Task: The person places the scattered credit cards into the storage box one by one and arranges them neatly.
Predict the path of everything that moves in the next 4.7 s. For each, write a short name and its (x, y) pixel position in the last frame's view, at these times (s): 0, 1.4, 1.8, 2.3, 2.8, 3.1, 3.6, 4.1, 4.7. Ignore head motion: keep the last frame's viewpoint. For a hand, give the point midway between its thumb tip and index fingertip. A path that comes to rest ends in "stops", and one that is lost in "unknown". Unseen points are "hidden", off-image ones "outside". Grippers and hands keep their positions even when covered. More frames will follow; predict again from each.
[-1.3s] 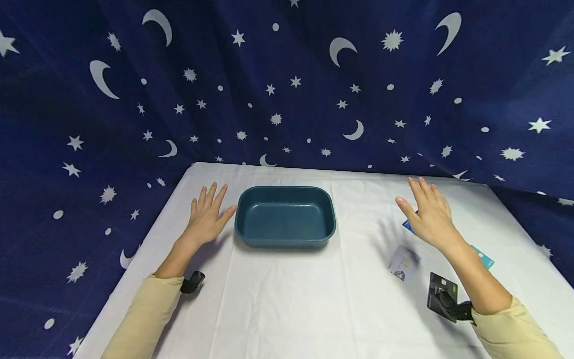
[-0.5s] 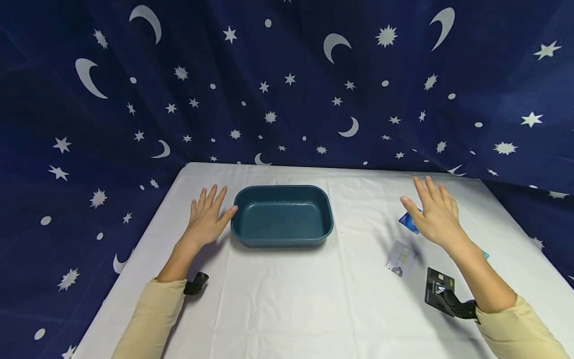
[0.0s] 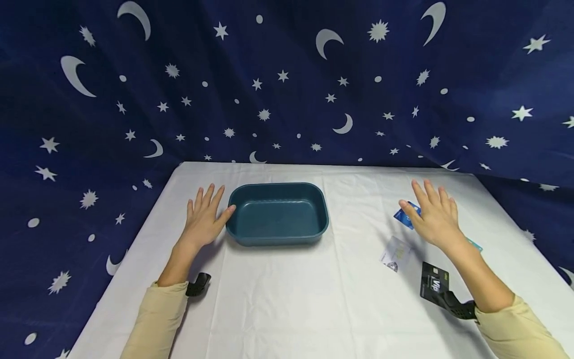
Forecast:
silver-white credit card: (396, 254) (390, 255) (392, 256) (399, 252) (405, 252) (409, 246) (417, 232) (414, 225) (402, 215)
right hand: (418, 190) (405, 259) (407, 260) (415, 252) (421, 250) (423, 246) (435, 225) (426, 226) (415, 214)

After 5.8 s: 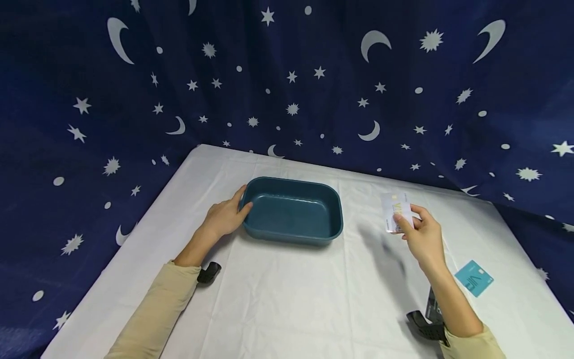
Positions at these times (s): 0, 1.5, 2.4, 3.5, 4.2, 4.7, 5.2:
silver-white credit card: (397, 212) (354, 200) (337, 204) (322, 202) (321, 201) (315, 199) (294, 200)
right hand: (410, 211) (364, 199) (348, 204) (332, 201) (330, 199) (323, 197) (301, 198)

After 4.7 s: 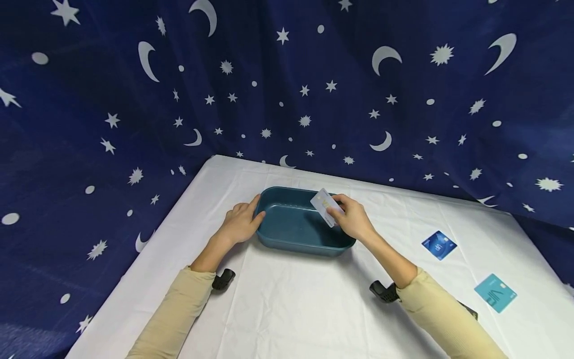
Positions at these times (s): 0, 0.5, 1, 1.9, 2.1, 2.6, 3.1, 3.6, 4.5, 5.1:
silver-white credit card: (327, 207) (307, 208) (289, 210) (278, 215) stops
right hand: (336, 206) (313, 206) (297, 207) (286, 214) (284, 215) (285, 209) stops

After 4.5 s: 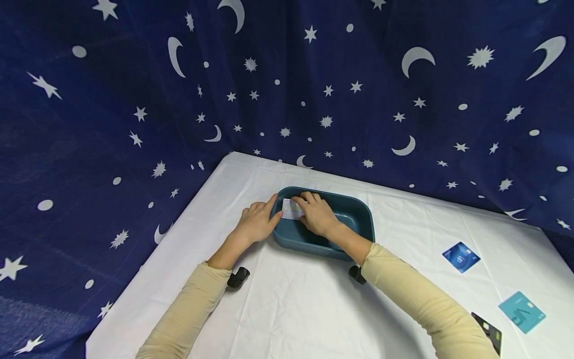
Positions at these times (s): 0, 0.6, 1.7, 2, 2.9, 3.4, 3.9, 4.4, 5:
right hand: (302, 210) (304, 210) (306, 218) (305, 218) (315, 216) (331, 210) (344, 204) (359, 200) (390, 199)

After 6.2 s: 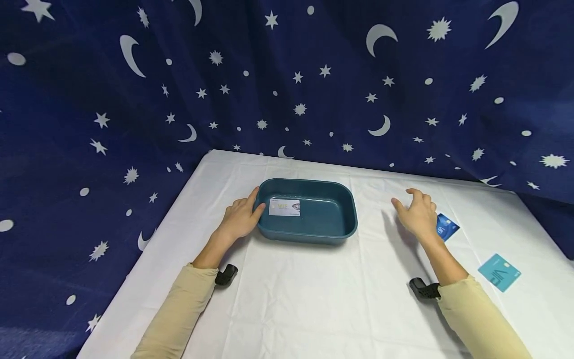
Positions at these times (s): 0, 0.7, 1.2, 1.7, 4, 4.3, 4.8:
dark blue credit card: (445, 227) (442, 225) (440, 224) (442, 224) hidden (427, 216) (426, 216)
right hand: (411, 194) (435, 220) (450, 228) (464, 231) unknown

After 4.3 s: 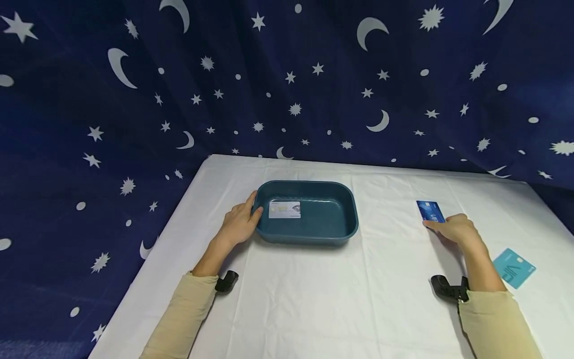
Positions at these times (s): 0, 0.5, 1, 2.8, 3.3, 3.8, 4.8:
right hand: (450, 225) (450, 226) (452, 228) (460, 231) (462, 231) unknown

